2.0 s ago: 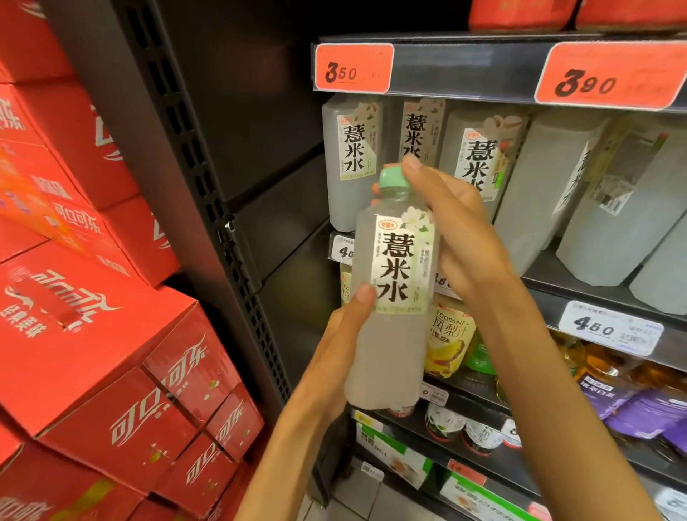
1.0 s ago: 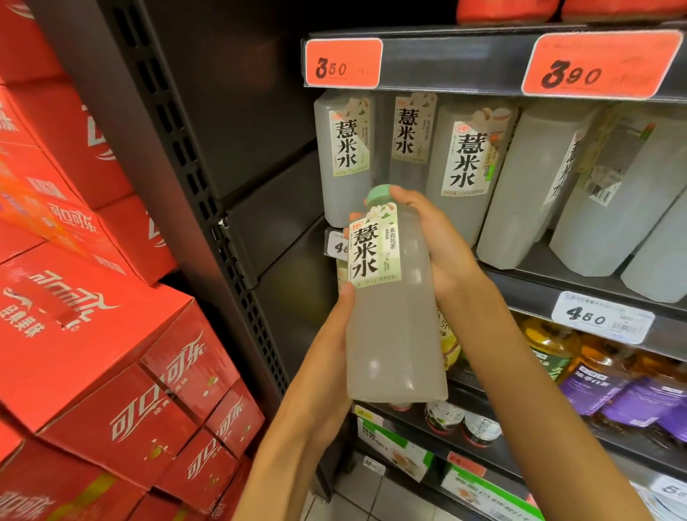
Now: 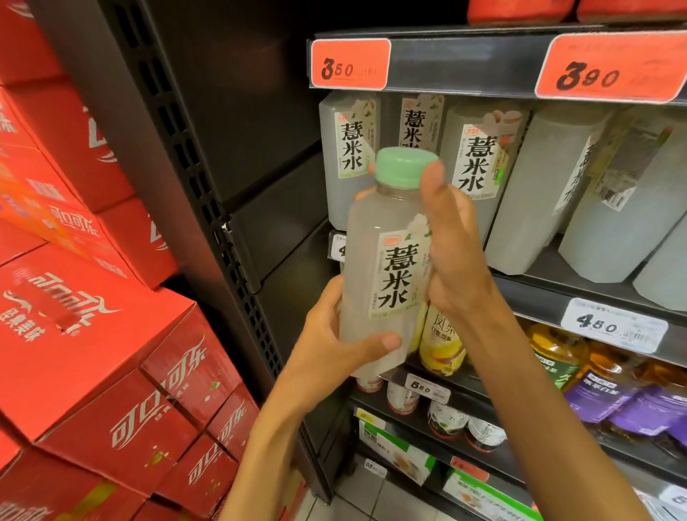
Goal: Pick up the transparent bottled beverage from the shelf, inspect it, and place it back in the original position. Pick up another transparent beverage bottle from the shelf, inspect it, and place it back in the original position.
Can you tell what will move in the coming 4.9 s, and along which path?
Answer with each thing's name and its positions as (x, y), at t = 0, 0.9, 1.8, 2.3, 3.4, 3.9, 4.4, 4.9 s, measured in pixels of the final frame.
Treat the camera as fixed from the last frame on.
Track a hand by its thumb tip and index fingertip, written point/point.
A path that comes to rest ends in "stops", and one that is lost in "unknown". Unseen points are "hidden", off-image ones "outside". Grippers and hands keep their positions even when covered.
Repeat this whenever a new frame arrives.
green-capped barley water bottle: (386, 277) (371, 256) (379, 268) (379, 209) (387, 178) (394, 172) (402, 167) (402, 167)
left hand: (412, 340)/(381, 272) (399, 318)/(368, 271) (332, 276)/(382, 278) (371, 240)/(369, 216) (389, 226)/(358, 186) unknown
right hand: (421, 160)/(370, 163) (369, 250)/(365, 180) (397, 169)/(372, 188) (393, 159)/(414, 132) (369, 149)/(406, 131) unknown

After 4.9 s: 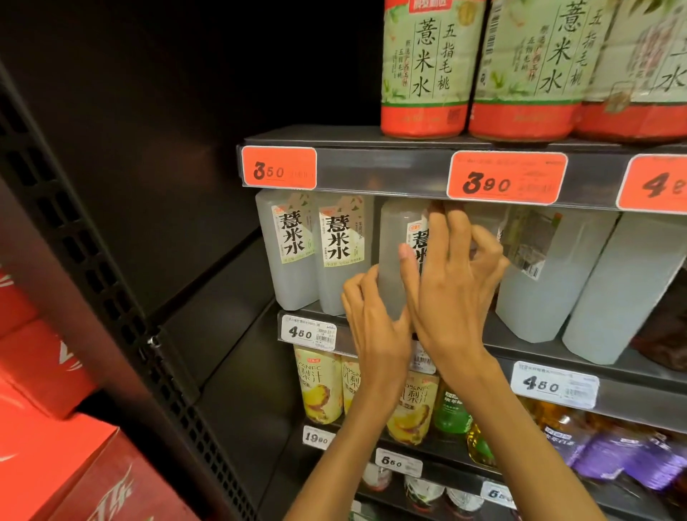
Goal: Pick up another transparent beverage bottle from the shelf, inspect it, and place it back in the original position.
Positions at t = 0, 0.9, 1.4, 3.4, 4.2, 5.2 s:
black-capped barley water bottle: (406, 261) (386, 279) (385, 343) (369, 383) (372, 399) (366, 391)
left hand: (407, 292)/(380, 266) (378, 290)/(363, 270) (369, 358)/(384, 339) (355, 424)/(390, 409) unknown
right hand: (408, 242)/(433, 215) (354, 242)/(387, 217) (377, 288)/(393, 244) (388, 254)/(361, 257) (374, 285)/(362, 276) (352, 289)/(344, 284)

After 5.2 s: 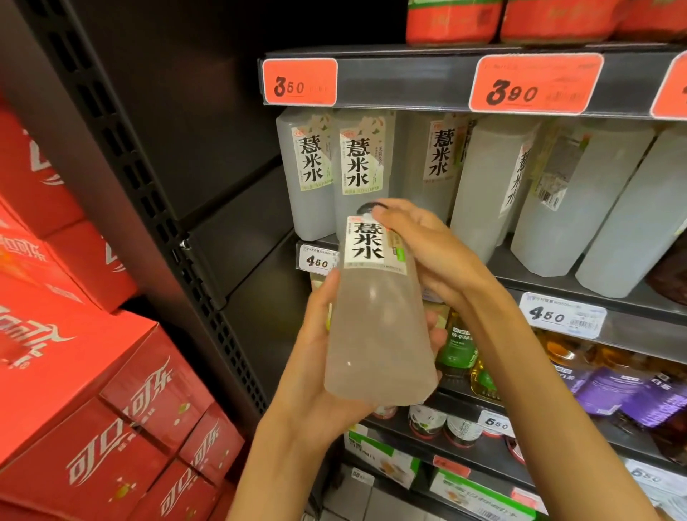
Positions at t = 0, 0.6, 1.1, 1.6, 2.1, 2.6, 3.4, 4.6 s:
black-capped barley water bottle: (376, 303) (385, 284) (363, 264) (367, 270) (376, 273) (376, 275) (368, 248) (385, 272)
left hand: (351, 269)/(401, 281) (358, 277)/(390, 262) (336, 270)/(373, 269) (358, 303)/(385, 285) (389, 315)/(372, 276) (356, 303)/(371, 288) (374, 294)/(357, 258) (346, 274)/(385, 279)
right hand: (368, 212)/(360, 208) (360, 210)/(379, 155) (380, 181)/(369, 170) (374, 187)/(356, 182) (371, 197)/(366, 177) (386, 187)/(361, 189) (378, 203)/(374, 165) (390, 172)/(362, 169)

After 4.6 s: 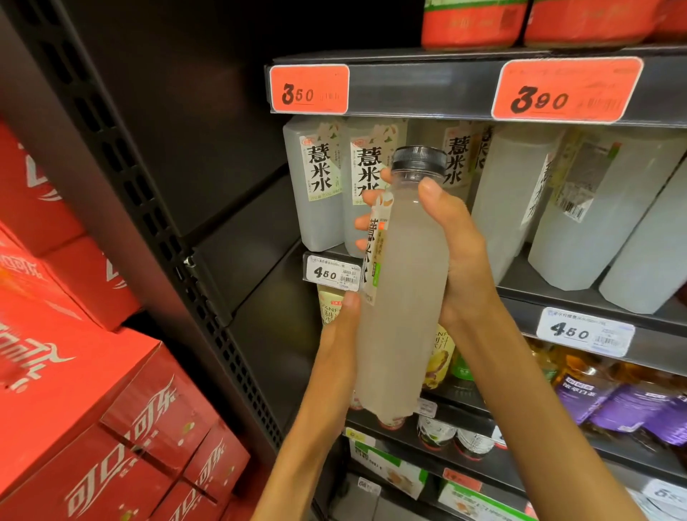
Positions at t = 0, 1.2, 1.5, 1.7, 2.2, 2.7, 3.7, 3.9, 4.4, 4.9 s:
black-capped barley water bottle: (401, 290) (384, 287) (393, 298) (389, 288) (407, 312) (393, 296) (401, 301) (400, 303) (403, 301) (410, 281)
left hand: (360, 292)/(399, 295) (341, 284)/(383, 264) (350, 294)/(390, 280) (407, 321)/(395, 283) (430, 377)/(433, 325) (366, 296)/(408, 291) (378, 305)/(418, 299) (366, 300)/(416, 282) (387, 311)/(414, 298) (419, 328)/(407, 281)
right hand: (409, 186)/(376, 181) (408, 154)/(365, 169) (394, 179)/(352, 189) (390, 178)/(371, 187) (397, 157)/(370, 186) (413, 155)/(380, 173) (410, 183)/(377, 200) (395, 204)/(375, 215) (412, 183)/(379, 199) (416, 180)/(398, 188)

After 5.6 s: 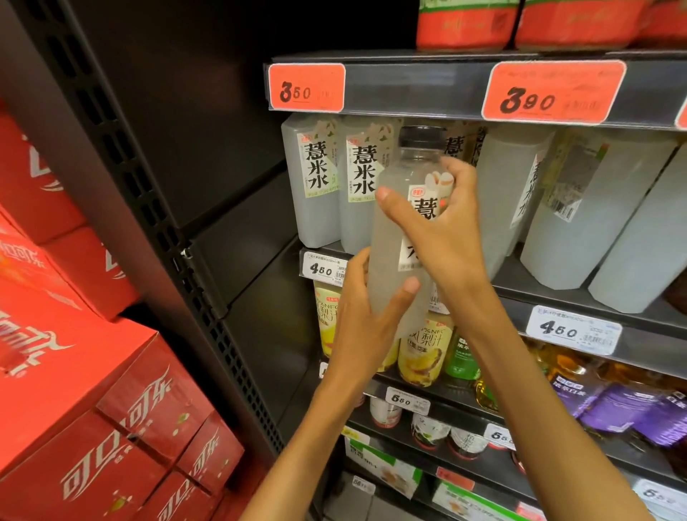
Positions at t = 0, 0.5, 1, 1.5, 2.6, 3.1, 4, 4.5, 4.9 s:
black-capped barley water bottle: (407, 236) (410, 215) (408, 201) (406, 197) (418, 193) (434, 191) stops
black-capped barley water bottle: (509, 196) (509, 196) (509, 196) (509, 196) (509, 196) (509, 196) (521, 212) (511, 219) (522, 256)
left hand: (420, 281)/(388, 245) (408, 271)/(373, 227) (414, 256)/(374, 213) (407, 250)/(369, 210) (401, 245)/(383, 212) (404, 260)/(388, 230) (508, 271)/(483, 225) (505, 274)/(474, 231) (511, 316)/(505, 286)
right hand: (378, 192)/(427, 156) (382, 158)/(425, 158) (382, 146)/(425, 153) (374, 146)/(419, 162) (399, 190)/(460, 157) (496, 199)/(541, 165) (496, 190)/(524, 167) (496, 182)/(521, 174) (489, 189)/(497, 172)

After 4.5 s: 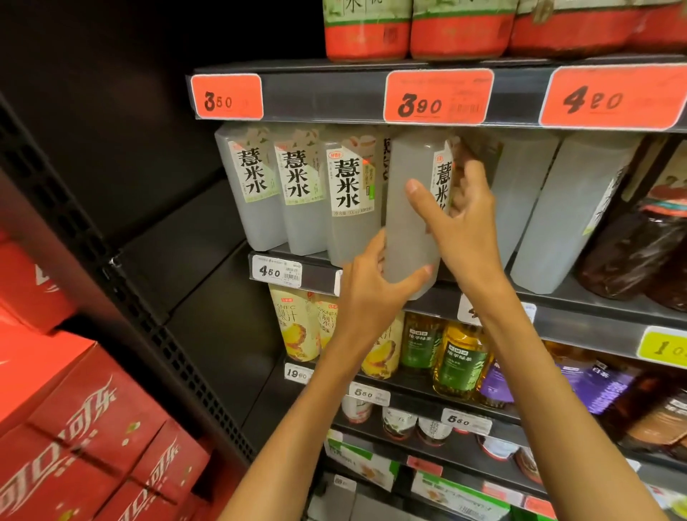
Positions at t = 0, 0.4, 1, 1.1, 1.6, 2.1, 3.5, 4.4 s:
black-capped barley water bottle: (416, 213) (416, 246) (373, 339) (367, 343) (345, 354) (341, 321) (336, 292) (350, 293)
left hand: (428, 264)/(402, 226) (426, 302)/(421, 275) (327, 331)/(371, 309) (334, 329)/(373, 318) (357, 344)/(400, 371) (297, 305)/(374, 308) (313, 305)/(358, 289) (320, 308)/(371, 303)
right hand: (408, 180)/(434, 171) (394, 187)/(412, 170) (394, 203)/(352, 211) (385, 208)/(350, 214) (366, 195)/(336, 221) (375, 172)/(337, 188) (358, 168)/(315, 181) (388, 184)/(324, 181)

